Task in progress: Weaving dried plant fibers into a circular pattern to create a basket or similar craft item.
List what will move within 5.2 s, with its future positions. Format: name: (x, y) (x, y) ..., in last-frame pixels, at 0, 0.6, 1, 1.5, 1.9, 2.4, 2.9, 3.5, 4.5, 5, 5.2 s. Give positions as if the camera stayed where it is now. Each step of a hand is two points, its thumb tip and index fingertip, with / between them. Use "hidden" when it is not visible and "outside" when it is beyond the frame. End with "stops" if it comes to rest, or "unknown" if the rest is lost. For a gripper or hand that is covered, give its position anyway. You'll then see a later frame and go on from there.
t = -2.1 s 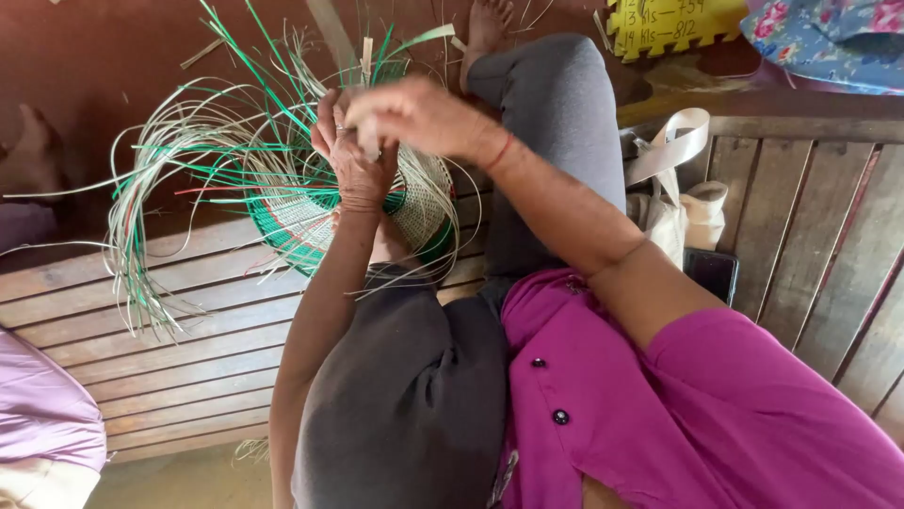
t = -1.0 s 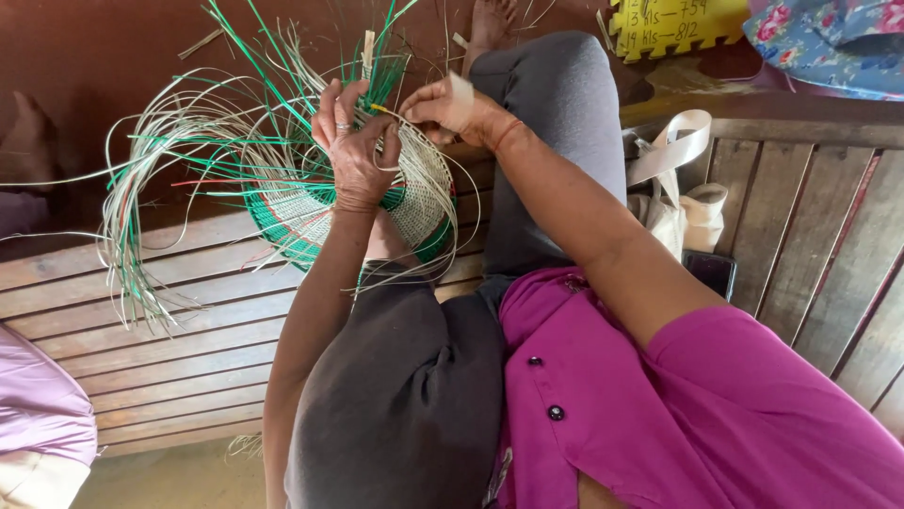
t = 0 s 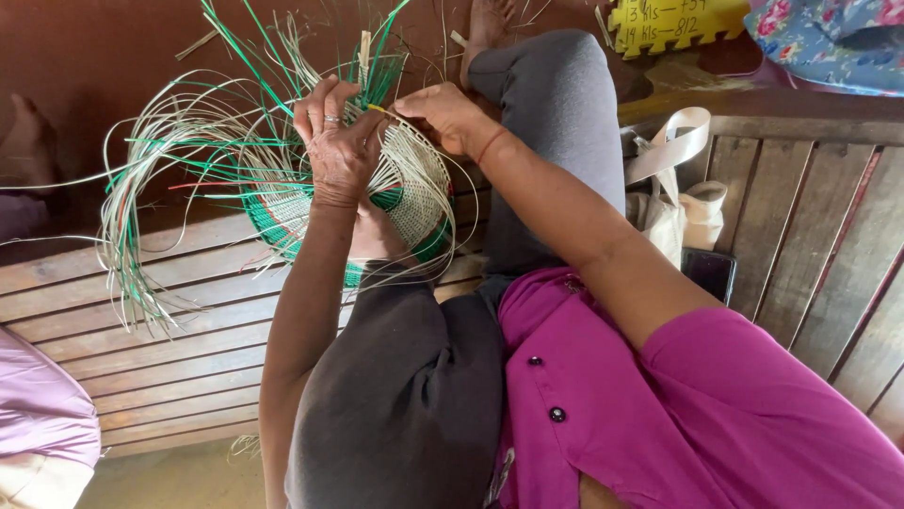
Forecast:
left hand: (390, 118)/(381, 120) (398, 118)/(393, 109) (393, 126)/(382, 124) (387, 112)/(378, 114) (367, 121)/(364, 83) (365, 94)/(374, 101) (366, 143)/(369, 139) (380, 155)/(381, 157) (348, 125)/(351, 123) (322, 123)/(331, 116) (371, 158)/(374, 146)
right hand: (399, 109)/(396, 108) (389, 72)/(378, 19) (401, 112)/(396, 110) (393, 112)/(384, 111) (398, 87)/(397, 66) (466, 7)/(465, 6) (382, 103)/(367, 96) (403, 115)/(398, 118) (390, 137)/(373, 116) (388, 147)/(376, 107) (389, 141)/(367, 121)

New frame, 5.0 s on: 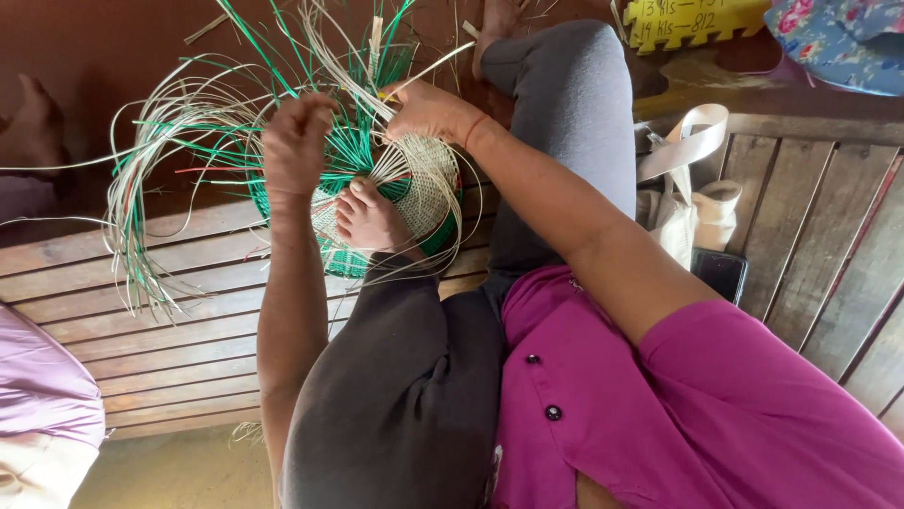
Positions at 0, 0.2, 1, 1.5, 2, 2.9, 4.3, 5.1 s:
left hand: (324, 112)/(333, 105) (374, 148)/(377, 137) (323, 205)/(322, 209) (341, 247)/(337, 247) (368, 117)/(374, 112) (363, 115)/(361, 107) (367, 130)/(360, 129) (392, 137)/(384, 126)
right hand: (392, 138)/(379, 96) (392, 132)/(370, 111) (395, 107)/(403, 113) (399, 111)/(402, 112) (439, 136)/(394, 68) (438, 154)/(402, 150) (411, 132)/(410, 123) (393, 121)/(408, 110)

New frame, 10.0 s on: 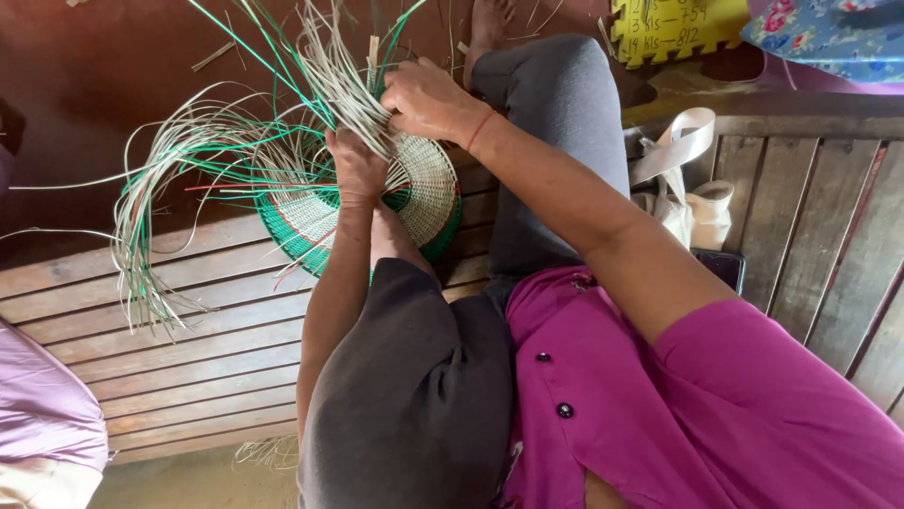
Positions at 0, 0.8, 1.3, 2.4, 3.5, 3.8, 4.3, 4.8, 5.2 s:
left hand: (385, 136)/(378, 130) (391, 134)/(379, 123) (391, 134)/(387, 119) (397, 128)/(381, 134) (352, 111)/(343, 123) (314, 76)/(314, 74) (222, 43)/(107, 42) (382, 113)/(379, 109) (345, 104)/(341, 107)
right hand: (399, 123)/(402, 119) (404, 116)/(408, 112) (399, 115)/(393, 111) (380, 107)/(384, 102) (355, 102)/(349, 95) (358, 167)/(370, 199) (412, 248)/(441, 242) (409, 154)/(405, 161) (397, 117)/(393, 116)

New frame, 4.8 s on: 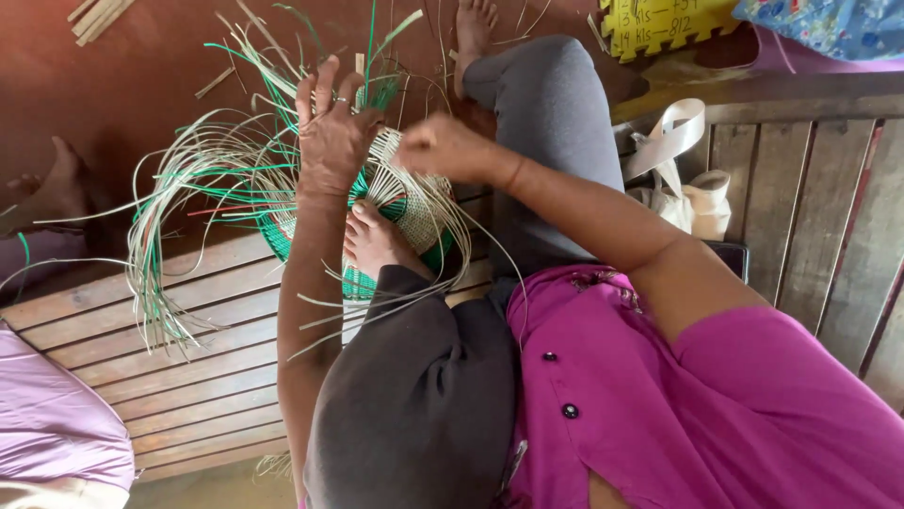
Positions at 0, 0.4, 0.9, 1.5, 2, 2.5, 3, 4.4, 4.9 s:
left hand: (376, 125)/(373, 121) (340, 118)/(337, 120) (374, 122)/(356, 101) (360, 121)/(362, 117) (365, 124)/(363, 124) (393, 146)/(379, 133) (385, 144)/(382, 140) (343, 120)/(341, 119) (371, 139)/(367, 134)
right hand: (403, 163)/(400, 170) (391, 128)/(387, 126) (388, 114)/(379, 102) (478, 19)/(482, 24) (393, 122)/(389, 129) (377, 145)/(387, 149) (394, 120)/(390, 113) (389, 128)/(386, 127) (386, 130)/(388, 120)

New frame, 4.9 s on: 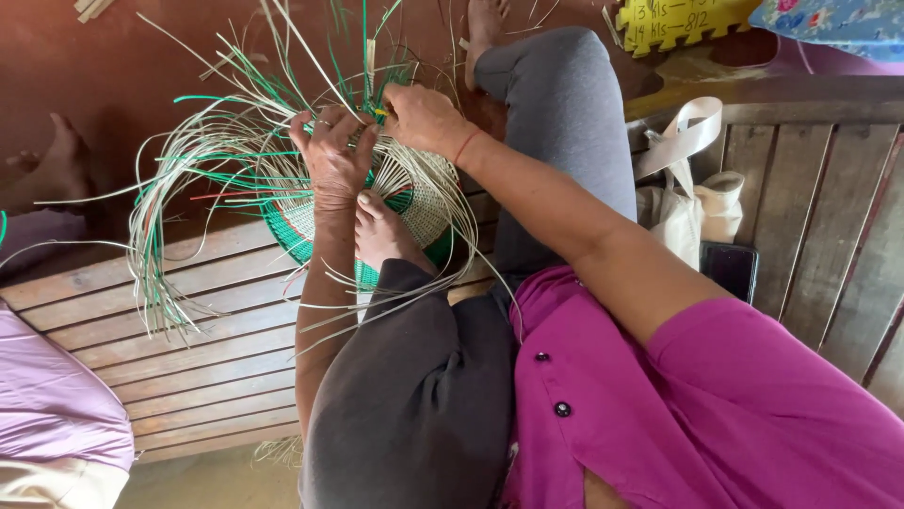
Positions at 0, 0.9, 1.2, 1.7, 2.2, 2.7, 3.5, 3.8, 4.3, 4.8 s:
left hand: (376, 128)/(371, 123) (388, 121)/(388, 98) (388, 135)/(389, 131) (362, 125)/(365, 121) (372, 139)/(374, 98) (389, 137)/(387, 126) (387, 127)/(368, 100) (362, 131)/(357, 117) (362, 159)/(359, 161) (379, 160)/(372, 172)
right hand: (391, 119)/(393, 109) (390, 31)/(390, 34) (366, 95)/(361, 99) (390, 117)/(391, 108) (407, 65)/(411, 53) (374, 104)/(373, 112) (391, 108)/(380, 94) outside (355, 185)/(331, 173) (393, 118)/(392, 122)

